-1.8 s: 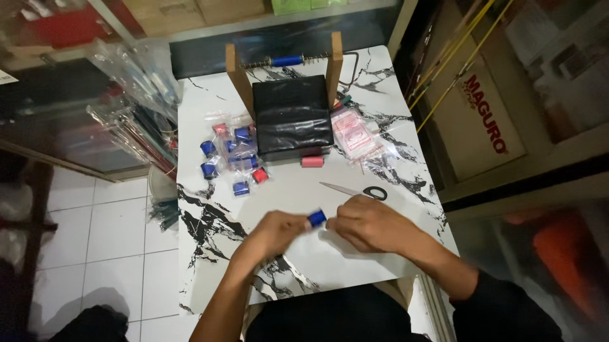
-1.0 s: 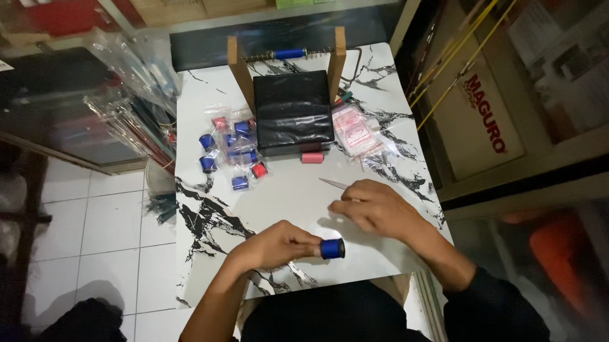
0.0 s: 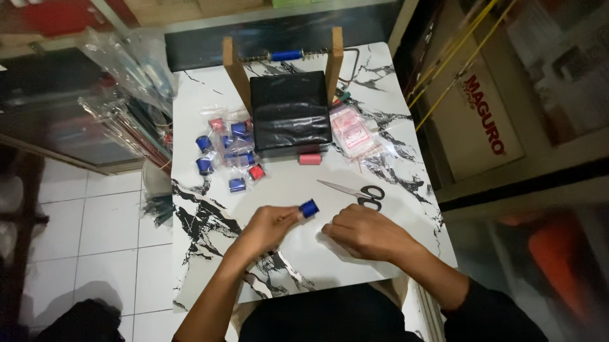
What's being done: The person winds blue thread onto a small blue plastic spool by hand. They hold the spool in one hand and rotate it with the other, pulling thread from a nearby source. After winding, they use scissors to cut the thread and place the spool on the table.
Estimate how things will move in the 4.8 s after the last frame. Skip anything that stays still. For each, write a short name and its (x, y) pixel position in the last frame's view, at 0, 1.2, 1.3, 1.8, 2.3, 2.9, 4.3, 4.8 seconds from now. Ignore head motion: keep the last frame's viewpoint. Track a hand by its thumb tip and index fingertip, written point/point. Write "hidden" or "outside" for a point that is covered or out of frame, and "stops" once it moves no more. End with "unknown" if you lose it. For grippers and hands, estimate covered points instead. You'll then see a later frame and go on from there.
small blue thread spool: (308, 208) (312, 216) (307, 217) (313, 214) (327, 240) (321, 227) (302, 217) (301, 211)
left hand: (300, 221)/(305, 215) (304, 224)/(313, 222) (299, 225)/(309, 224) (303, 223)/(310, 219) (314, 247)/(322, 246) (302, 235)/(308, 231) (289, 230)/(293, 227) (289, 224)/(294, 220)
right hand: (329, 231)/(330, 234) (323, 234)/(315, 231) (324, 240)/(320, 237) (323, 237)/(314, 234) (331, 210)/(327, 211) (328, 223)/(327, 228) (325, 231)/(317, 230) (316, 227)/(310, 225)

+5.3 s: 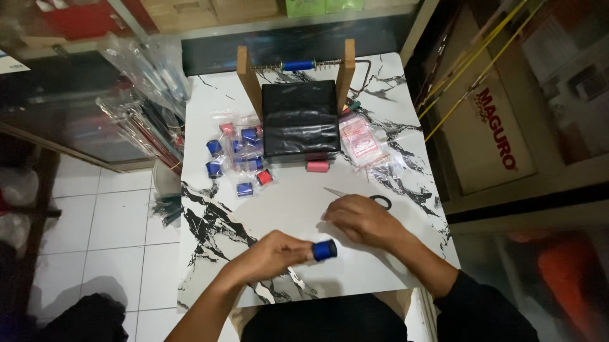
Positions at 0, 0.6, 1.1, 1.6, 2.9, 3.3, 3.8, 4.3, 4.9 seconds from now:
small blue thread spool: (324, 250) (331, 256) (333, 267) (324, 265) (330, 261) (320, 249) (313, 226) (311, 218) (316, 214)
left hand: (313, 256)/(323, 254) (313, 259)/(321, 255) (317, 269)/(326, 263) (306, 268)/(312, 264) (314, 268)/(324, 262) (307, 256)/(312, 252) (302, 237)/(306, 232) (303, 229)/(307, 223) (303, 227)/(310, 222)
right hand: (336, 218)/(326, 218) (339, 213)/(330, 210) (339, 224)/(334, 223) (333, 237)/(323, 236) (332, 231)/(328, 232) (335, 239)/(329, 240) (332, 244)/(331, 248) (322, 244)/(319, 244) (333, 237)/(328, 235)

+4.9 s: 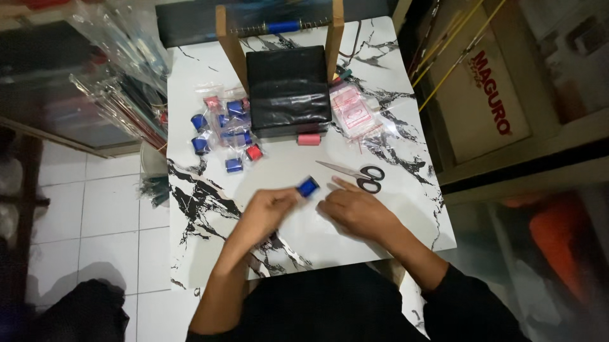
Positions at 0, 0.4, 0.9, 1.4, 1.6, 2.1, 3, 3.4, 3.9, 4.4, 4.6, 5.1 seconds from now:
small blue thread spool: (307, 187) (329, 241) (313, 219) (306, 203) (322, 233) (316, 227) (303, 194) (319, 227) (318, 229) (311, 221) (308, 206) (314, 213)
left hand: (294, 201)/(301, 195) (314, 242)/(323, 237) (297, 224)/(305, 221) (290, 211)/(300, 207) (304, 237)/(313, 231) (301, 234)/(311, 227) (289, 204)/(296, 201) (303, 231)/(313, 226) (301, 232)/(311, 225) (295, 225)/(304, 222) (292, 213)/(301, 208) (297, 221)/(307, 215)
right hand: (325, 209)/(320, 208) (337, 186)/(325, 181) (337, 207)/(325, 203) (329, 213)/(321, 212) (343, 190)/(330, 186) (339, 203)/(327, 203) (316, 220)/(318, 222) (330, 198)/(330, 199) (333, 194)/(323, 192) (325, 191)/(316, 192) (326, 214)/(318, 203) (329, 195)/(315, 194)

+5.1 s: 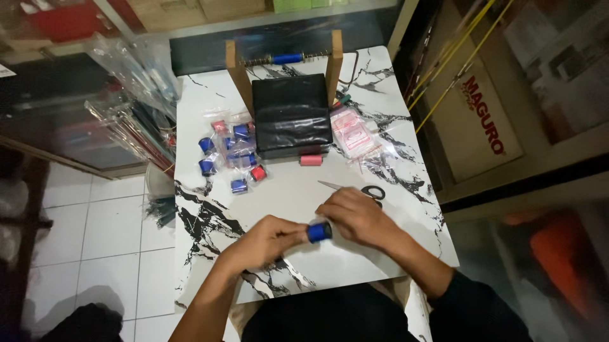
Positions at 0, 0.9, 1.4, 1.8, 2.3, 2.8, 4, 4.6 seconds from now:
small blue thread spool: (319, 232) (321, 229) (310, 216) (323, 233) (309, 210) (319, 218) stops
left hand: (302, 239)/(311, 234) (308, 233)/(313, 229) (303, 223)/(304, 221) (313, 242)/(319, 235) (302, 217)/(302, 217) (312, 222)/(316, 212) stops
right hand: (333, 213)/(319, 213) (334, 216)/(326, 214) (327, 221)/(324, 219) (327, 211)/(320, 212) (323, 221)/(323, 222) (321, 207)/(318, 206) (328, 215)/(328, 212) (347, 207)/(347, 209)

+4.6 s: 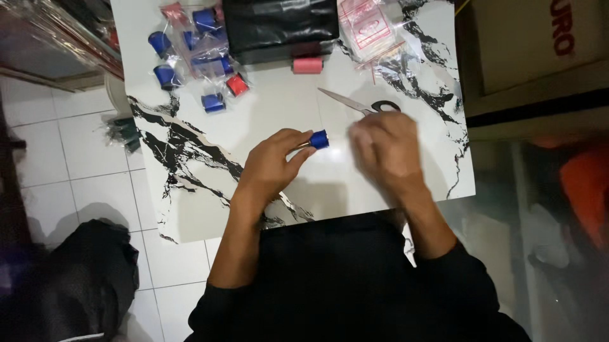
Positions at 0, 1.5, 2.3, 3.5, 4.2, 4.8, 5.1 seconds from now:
small blue thread spool: (320, 140) (311, 132) (310, 131) (327, 137) (324, 131) (287, 124) (292, 138)
black-handled scissors: (366, 108) (350, 123) (361, 107) (372, 102) stops
thin brass rod: (303, 145) (291, 138) (289, 136) (294, 140) (335, 128) (340, 104) (303, 112)
left hand: (311, 150)/(313, 136) (303, 140)/(306, 131) (299, 140)/(302, 127) (317, 147)/(322, 135) (316, 143)/(319, 125) (283, 138)/(278, 117) (284, 149)/(292, 127)
right hand: (354, 131)/(353, 133) (365, 138)/(376, 130) (379, 120)/(381, 106) (340, 118)/(335, 117) (348, 134)/(348, 123) (385, 114)/(388, 101) (340, 133)/(337, 123)

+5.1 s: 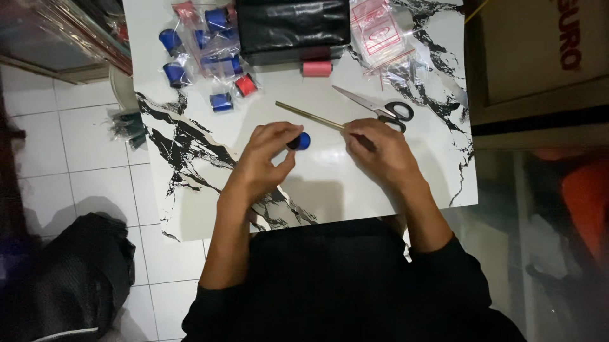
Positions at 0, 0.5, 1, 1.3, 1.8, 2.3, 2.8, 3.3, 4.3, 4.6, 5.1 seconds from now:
small blue thread spool: (300, 142) (324, 143) stops
thin brass rod: (313, 117) (322, 106) (329, 103) stops
small clear zip bag: (401, 61) (401, 61) (401, 61) (401, 59) (407, 53) (413, 68) (409, 115) (415, 118) (439, 111) (432, 114) (433, 116)
left hand: (293, 152)/(302, 131) (312, 155)/(327, 136) (366, 98)/(375, 92) (380, 75)/(388, 61) (386, 68)/(394, 58) (375, 80)/(386, 75) (389, 117)/(401, 99) (393, 127)/(397, 125) (430, 130)/(425, 127) (417, 127)/(418, 125) (422, 134)/(423, 126)
right hand: (349, 139)/(346, 129) (356, 126)/(352, 120) (415, 83)/(413, 69) (409, 67)/(411, 62) (414, 68)/(414, 60) (443, 88)/(437, 72) (437, 118)/(430, 109) (438, 127)/(444, 108) (428, 133)/(431, 129) stops

